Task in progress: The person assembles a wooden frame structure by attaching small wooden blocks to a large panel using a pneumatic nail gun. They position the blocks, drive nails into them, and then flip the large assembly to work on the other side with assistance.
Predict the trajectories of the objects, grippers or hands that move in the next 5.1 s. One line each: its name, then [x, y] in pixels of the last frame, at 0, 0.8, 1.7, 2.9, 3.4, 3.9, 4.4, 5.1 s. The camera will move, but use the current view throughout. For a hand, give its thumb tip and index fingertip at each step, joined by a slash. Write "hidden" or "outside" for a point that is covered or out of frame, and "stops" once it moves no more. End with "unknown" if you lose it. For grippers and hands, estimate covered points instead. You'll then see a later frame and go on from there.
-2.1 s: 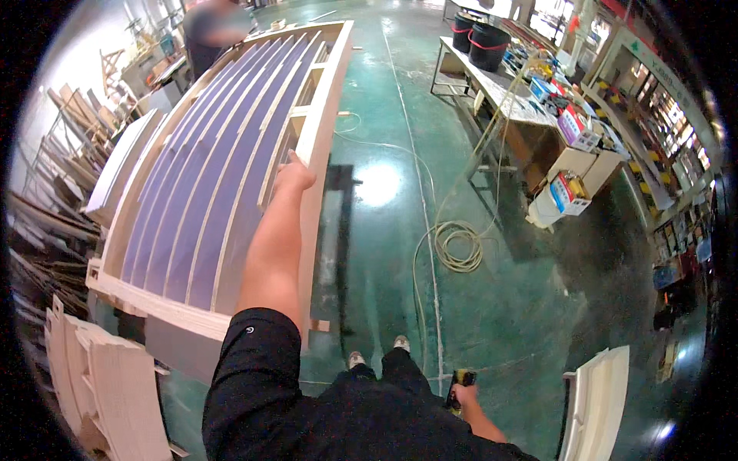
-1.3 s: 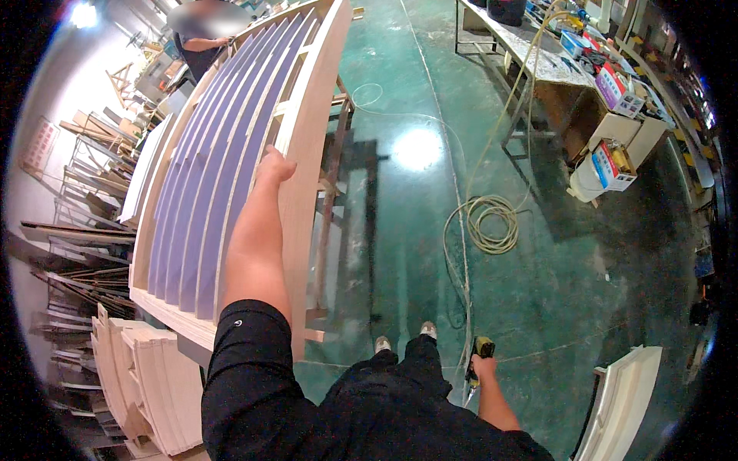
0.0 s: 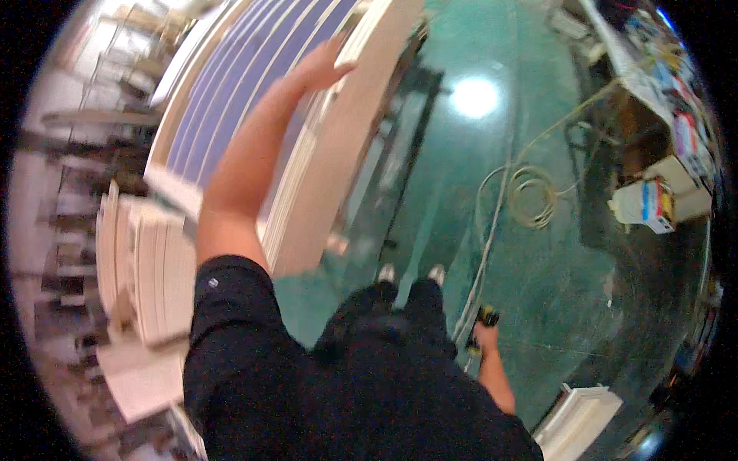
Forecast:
yellow pneumatic nail gun: [484, 323] [444, 346] [441, 361] [442, 352] [433, 351] [439, 351] stops
large curved wooden frame: [277, 98] [226, 170] [229, 170] [241, 160] [257, 99] [255, 102] [247, 104] [243, 100]
left hand: [353, 69]/[340, 38] [286, 263]/[296, 238] [286, 259]/[295, 239] [292, 259]/[314, 247] [292, 265]/[305, 255] stops
right hand: [477, 323]/[477, 324] [435, 345]/[436, 347] [430, 363]/[432, 366] [433, 354]/[434, 354] [422, 353]/[428, 358] [427, 352]/[434, 354] [426, 354]/[431, 357] [428, 348]/[431, 350]

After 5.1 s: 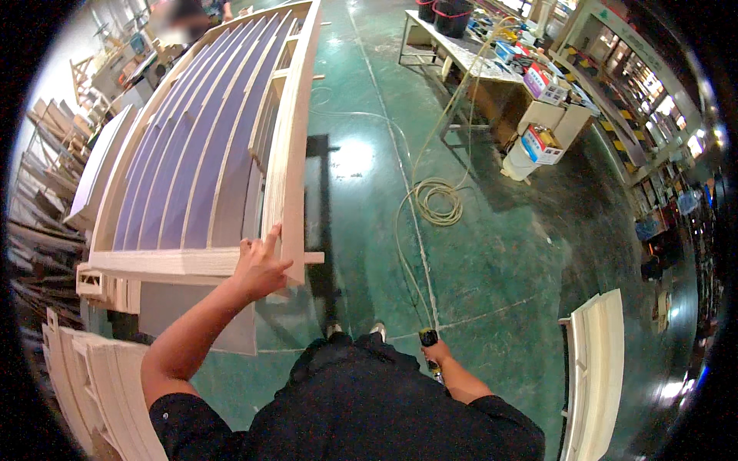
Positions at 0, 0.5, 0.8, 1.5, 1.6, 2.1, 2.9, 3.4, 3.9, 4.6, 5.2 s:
yellow pneumatic nail gun: [429, 341] [434, 348] [421, 355] [400, 349] [398, 347] [393, 335] [365, 317] [303, 272] [294, 257] [287, 259] [287, 258]
large curved wooden frame: [210, 138] [197, 191] [209, 194] [207, 192] [204, 193] [206, 192] [196, 201] stops
left hand: [281, 278]/[285, 265] [260, 283]/[260, 244] [280, 273]/[274, 242] [279, 269]/[273, 240] [278, 268]/[272, 237] [276, 269]/[272, 237] [258, 274]/[278, 224] [258, 241]/[314, 225] [265, 243]/[312, 224] [261, 253]/[315, 232] [263, 251]/[316, 227]
right hand: [423, 348]/[426, 349] [426, 348]/[428, 351] [414, 354]/[416, 355] [396, 348]/[397, 350] [392, 347]/[393, 350] [384, 337]/[387, 340] [348, 322]/[355, 316] [279, 289]/[297, 283] [274, 272]/[287, 268] [268, 281]/[282, 269] [270, 279]/[283, 269]

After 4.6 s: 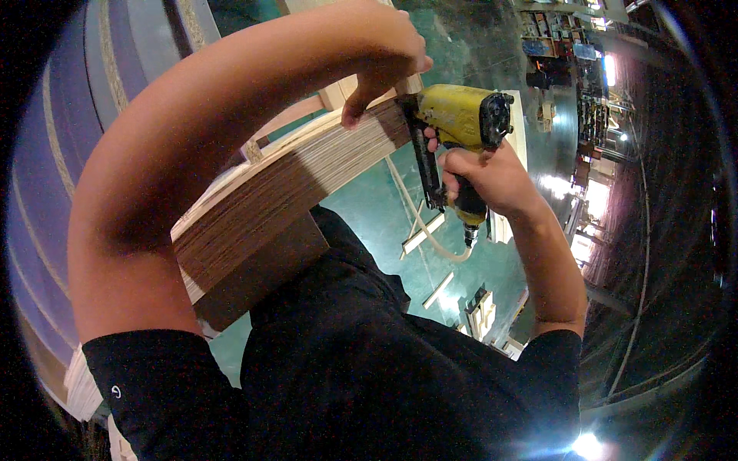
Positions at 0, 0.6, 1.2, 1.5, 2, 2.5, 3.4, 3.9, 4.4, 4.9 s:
yellow pneumatic nail gun: [459, 124] [460, 123] [457, 149] [416, 213] [313, 272] [263, 300] [207, 332] [202, 334] [205, 328] [205, 323]
left hand: [340, 121]/[412, 69] [349, 117]/[418, 62] [335, 118]/[421, 67] [349, 169]/[385, 121] outside outside unknown
right hand: [441, 163]/[428, 135] [441, 158]/[433, 135] [432, 177]/[427, 159] [396, 233]/[398, 228] [344, 274]/[351, 266] [264, 311]/[271, 304] [205, 342]/[212, 330] [202, 345]/[205, 331] [206, 339]/[209, 324] [204, 331]/[206, 322]

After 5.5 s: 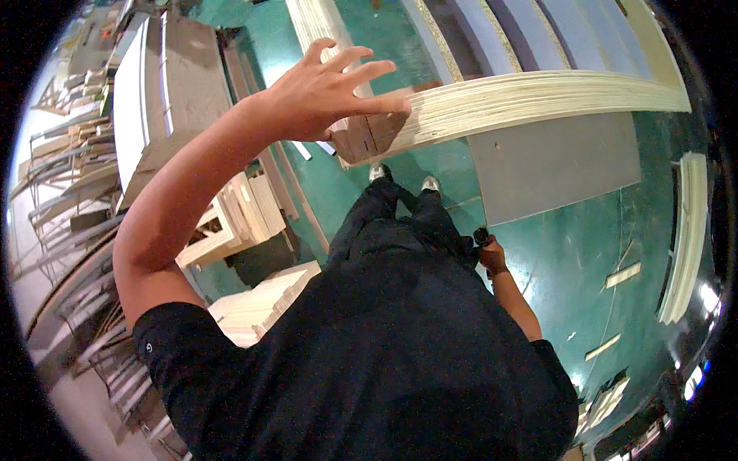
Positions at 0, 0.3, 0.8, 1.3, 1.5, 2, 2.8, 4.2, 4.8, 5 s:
yellow pneumatic nail gun: [482, 240] [483, 258] [475, 252] [418, 179] [420, 168] [416, 161] [428, 253] [648, 305] [649, 56] [645, 39]
left hand: [327, 127]/[406, 104] [344, 127]/[416, 111] [356, 123]/[413, 115] [365, 129]/[413, 117] [364, 130]/[418, 115] [368, 128]/[426, 112] [371, 117]/[426, 91] [666, 191]/[667, 191] [671, 83]/[666, 80] [654, 36]/[648, 34]
right hand: [476, 249]/[477, 234] [470, 261]/[475, 255] [432, 260]/[462, 239] [375, 198]/[409, 180] [377, 187]/[402, 171] [374, 184]/[394, 177] [411, 273]/[425, 237] [645, 312]/[647, 302] [650, 63]/[647, 59] [647, 45]/[643, 40]

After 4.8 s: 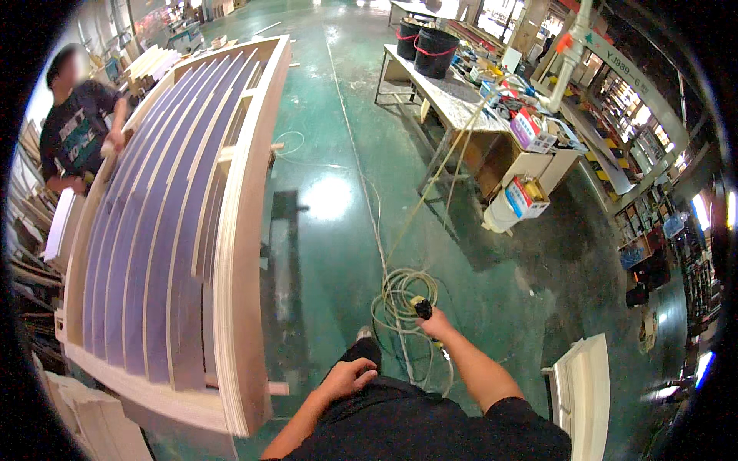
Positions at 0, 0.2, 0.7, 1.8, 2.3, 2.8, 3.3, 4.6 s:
yellow pneumatic nail gun: [422, 309] [438, 279] hidden hidden [341, 146] [348, 150] [342, 155] [329, 111]
small plywood block: hidden hidden hidden hidden hidden [443, 68] [452, 21] [234, 135]
left hand: [375, 374]/[374, 367] [373, 303]/[369, 299] [382, 170]/[380, 171] [435, 64]/[444, 65] [443, 77]/[447, 78] [448, 72]/[449, 74] [451, 25]/[455, 23] [243, 130]/[227, 142]
right hand: [416, 322]/[421, 313] [435, 289]/[438, 279] [438, 280]/[441, 285] [371, 154]/[366, 161] [344, 145]/[341, 142] [348, 145]/[346, 147] [340, 150]/[338, 150] [334, 114]/[331, 116]

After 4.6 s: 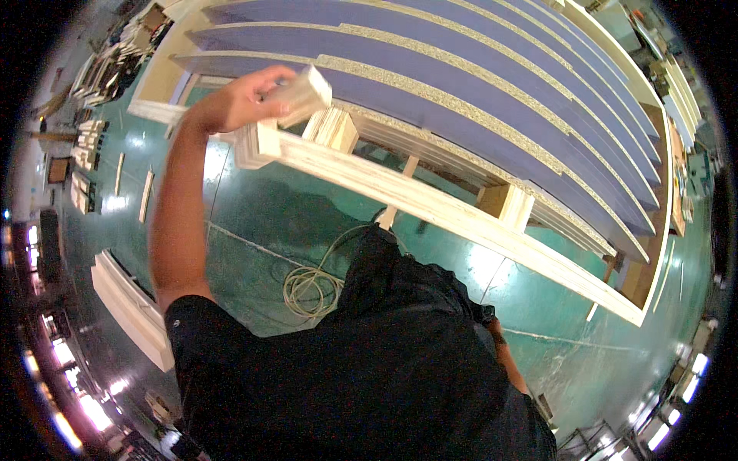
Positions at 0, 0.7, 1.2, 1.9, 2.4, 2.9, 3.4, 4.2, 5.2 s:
yellow pneumatic nail gun: [487, 316] [463, 310] [458, 303] [446, 302] [428, 310] [374, 331] [353, 352] [347, 362] [375, 374]
small plywood block: [300, 97] [341, 116] [335, 124] [331, 128] [318, 114] [316, 79] [314, 61] hidden hidden
left hand: [283, 113]/[294, 86] [328, 101]/[351, 94] [331, 121]/[335, 114] [317, 122]/[322, 98] [308, 113]/[309, 90] [315, 89]/[313, 75] [319, 70]/[319, 61] [577, 146]/[575, 138] outside
right hand: [477, 320]/[479, 315] [456, 317]/[458, 307] [452, 308]/[454, 302] [441, 308]/[444, 306] [420, 315]/[428, 311] [366, 336]/[377, 332] [347, 359]/[354, 355] [340, 363]/[345, 363] [377, 374]/[378, 374]

